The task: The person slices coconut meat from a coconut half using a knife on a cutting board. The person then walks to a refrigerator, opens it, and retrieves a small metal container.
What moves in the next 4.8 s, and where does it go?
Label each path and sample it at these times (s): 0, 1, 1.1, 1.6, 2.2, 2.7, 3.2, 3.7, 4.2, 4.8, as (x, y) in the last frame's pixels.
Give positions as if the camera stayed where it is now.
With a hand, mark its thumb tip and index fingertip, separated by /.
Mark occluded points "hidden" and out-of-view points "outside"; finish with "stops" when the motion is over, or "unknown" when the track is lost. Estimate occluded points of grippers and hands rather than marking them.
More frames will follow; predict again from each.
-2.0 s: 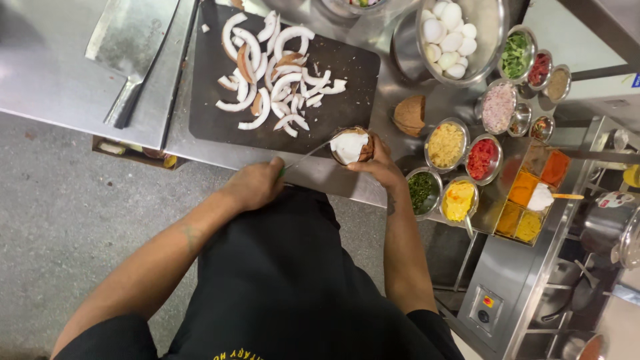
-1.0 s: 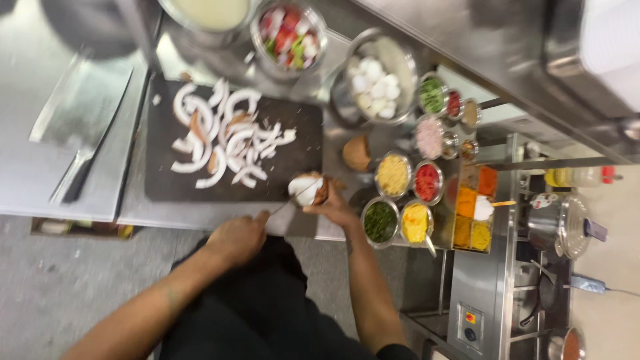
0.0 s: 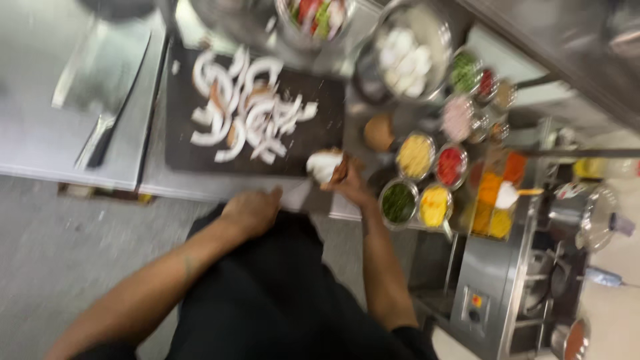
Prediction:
green-handled knife: (295, 195) (294, 190) (293, 189) (296, 186) (278, 190) (276, 189) (276, 186) (276, 183) (263, 168) (275, 165)
coconut half with white meat: (326, 167) (327, 169) (327, 167) (325, 168) (315, 163) (304, 161) (318, 155) (320, 154) (321, 160) (326, 141)
left hand: (277, 207)/(275, 196) (280, 210)/(274, 201) (280, 209)/(274, 200) (281, 208)/(277, 197) (258, 206)/(260, 193) (260, 214)/(256, 203) (257, 208)/(255, 198) (253, 206)/(253, 194) (252, 192)/(241, 185) (264, 197)/(259, 187)
right hand: (321, 187)/(334, 156) (319, 189)/(335, 157) (319, 189)/(335, 158) (316, 190)/(335, 155) (299, 183)/(325, 141) (290, 183)/(311, 138) (308, 175)/(326, 134) (301, 168)/(330, 137) (326, 167)/(335, 144) (343, 150)/(345, 132)

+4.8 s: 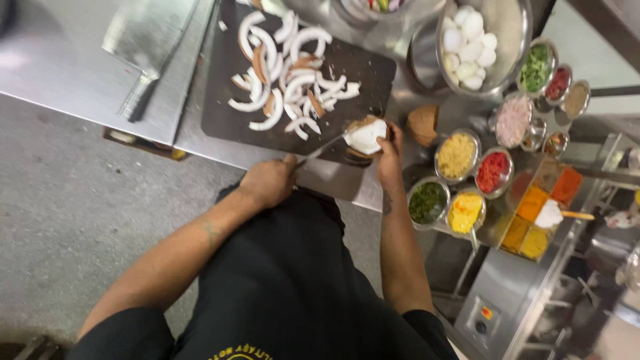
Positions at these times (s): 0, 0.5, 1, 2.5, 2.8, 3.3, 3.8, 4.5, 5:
green-handled knife: (312, 156) (308, 168) (308, 165) (302, 162) (312, 165) (308, 160) (304, 162) (309, 158) (303, 155)
coconut half with white meat: (366, 137) (364, 145) (360, 155) (356, 142) (362, 145) (358, 145) (353, 154) stops
left hand: (297, 187)/(293, 176) (293, 191)/(287, 180) (287, 181)/(283, 171) (286, 170)/(276, 170) (296, 173)/(288, 177) (293, 176)/(284, 178) (284, 173)/(273, 175) (282, 173)/(274, 177) (277, 158)/(267, 164)
right hand: (383, 149)/(388, 131) (369, 139)/(382, 123) (352, 175)/(377, 139) (360, 139)/(368, 121) (371, 137)/(381, 121) (370, 139)/(380, 128) (356, 149)/(365, 136) (362, 146)/(363, 132) (355, 146)/(359, 132)

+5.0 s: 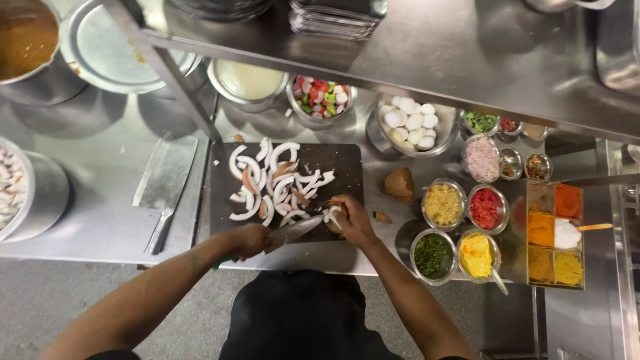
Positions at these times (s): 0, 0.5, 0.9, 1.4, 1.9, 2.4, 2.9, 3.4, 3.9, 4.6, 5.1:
green-handled knife: (294, 231) (308, 227) (306, 224) (301, 218) (313, 228) (303, 214) (295, 227) (305, 225) (312, 222) (323, 208) (326, 213)
coconut half with white meat: (336, 218) (352, 206) (348, 204) (352, 199) (367, 206) (358, 208) (363, 196) (358, 186) (356, 195) (359, 187) (356, 196)
left hand: (271, 240)/(264, 247) (290, 233)/(286, 239) (290, 241)/(283, 247) (292, 237)/(290, 233) (298, 250)/(292, 244) (292, 236)/(282, 233) (286, 245)/(274, 245) (294, 243)/(282, 241) (300, 244)/(290, 240) (309, 230)/(301, 224) (311, 236)/(307, 227)
right hand: (337, 211)/(337, 199) (354, 190)/(350, 185) (355, 188)/(352, 183) (350, 173)/(359, 166) (378, 196)/(377, 184) (361, 209)/(368, 192) (350, 213)/(381, 190) (347, 199)/(377, 172) (354, 205)/(370, 183) (370, 181)/(370, 167) (367, 186)/(358, 177)

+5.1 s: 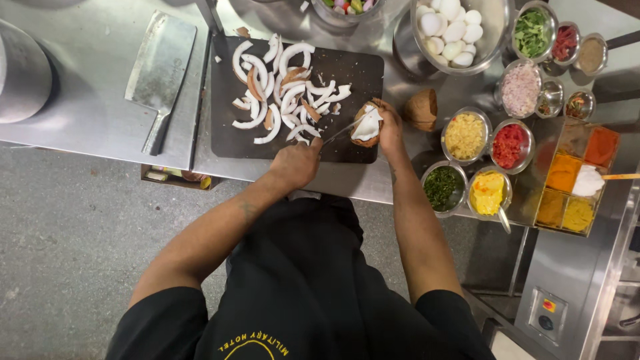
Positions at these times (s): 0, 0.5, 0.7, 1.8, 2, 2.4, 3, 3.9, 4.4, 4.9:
green-handled knife: (336, 135) (335, 141) (330, 139) (339, 139) (336, 146) (317, 156) (323, 141) (339, 147) (322, 155) (341, 145)
coconut half with white meat: (369, 124) (364, 123) (358, 122) (366, 124) (360, 128) (349, 127) (368, 130) (363, 129) (355, 126) (369, 128)
left hand: (317, 158)/(313, 149) (313, 165)/(314, 157) (311, 167)/(311, 162) (315, 162)/(316, 154) (313, 173)/(313, 165) (300, 178)/(299, 170) (304, 166)/(301, 162) (316, 168)/(318, 162) (300, 179)/(297, 174) (319, 166)/(320, 160)
right hand: (383, 113)/(374, 102) (377, 106)/(374, 100) (369, 105)/(369, 98) (381, 109)/(373, 101) (370, 108)/(367, 102) (345, 112)/(346, 106) (385, 121)/(376, 109) (372, 112)/(368, 104) (357, 111)/(354, 105) (383, 111)/(373, 103)

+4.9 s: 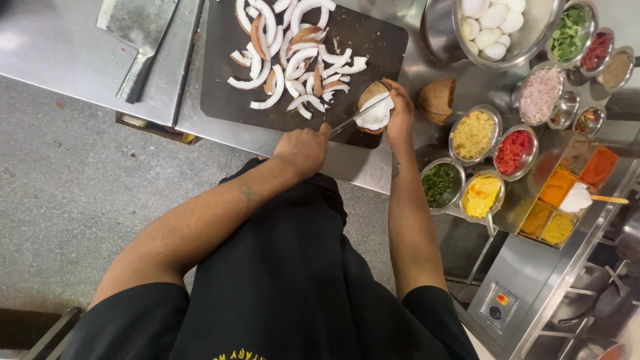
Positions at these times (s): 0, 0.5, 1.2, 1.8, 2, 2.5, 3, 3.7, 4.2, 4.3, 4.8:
green-handled knife: (345, 125) (332, 127) (348, 125) (331, 134) (311, 137) (327, 125) (346, 129) (313, 141) (344, 135) (347, 134) (337, 137)
coconut half with white meat: (376, 108) (360, 106) (375, 107) (359, 106) (337, 98) (374, 109) (372, 109) (356, 107) (371, 112) (372, 112) (360, 114)
left hand: (317, 144)/(319, 137) (311, 150)/(308, 145) (321, 143)/(322, 136) (306, 153)/(307, 146) (291, 160)/(291, 149) (300, 148)/(296, 143) (316, 149)/(318, 143) (285, 157)/(283, 149) (313, 159)/(317, 143) (319, 154)/(321, 143) (311, 155)/(311, 150)
right hand: (395, 92)/(385, 81) (374, 88)/(371, 79) (397, 93)/(386, 81) (359, 88)/(360, 80) (337, 91)/(342, 86) (396, 97)/(385, 83) (391, 95)/(377, 82) (362, 94)/(356, 83) (391, 98)/(378, 85) (393, 97)/(379, 84) (367, 99)/(358, 88)

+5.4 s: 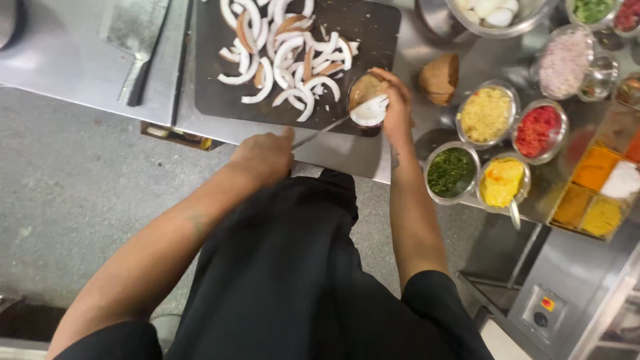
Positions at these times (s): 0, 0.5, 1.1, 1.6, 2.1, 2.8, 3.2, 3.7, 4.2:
green-handled knife: (316, 135) (339, 132) (338, 125) (335, 129) (311, 143) (335, 132) (323, 130) (288, 112) (324, 121)
coconut half with white meat: (369, 100) (369, 105) (367, 103) (361, 105) (335, 106) (364, 108) (363, 101) (384, 93) (412, 106)
left hand: (288, 154)/(285, 138) (308, 156)/(312, 138) (304, 149)/(312, 131) (305, 150)/(306, 141) (289, 161)/(286, 155) (313, 159)/(307, 147) (307, 156)/(297, 144) (279, 155)/(267, 153) (295, 158)/(297, 126)
right hand: (384, 85)/(372, 70) (389, 91)/(375, 76) (385, 89)/(372, 75) (363, 94)/(356, 77) (329, 105)/(329, 88) (378, 94)/(367, 80) (376, 72)/(373, 67) (388, 57)/(395, 59) (439, 89)/(436, 82)

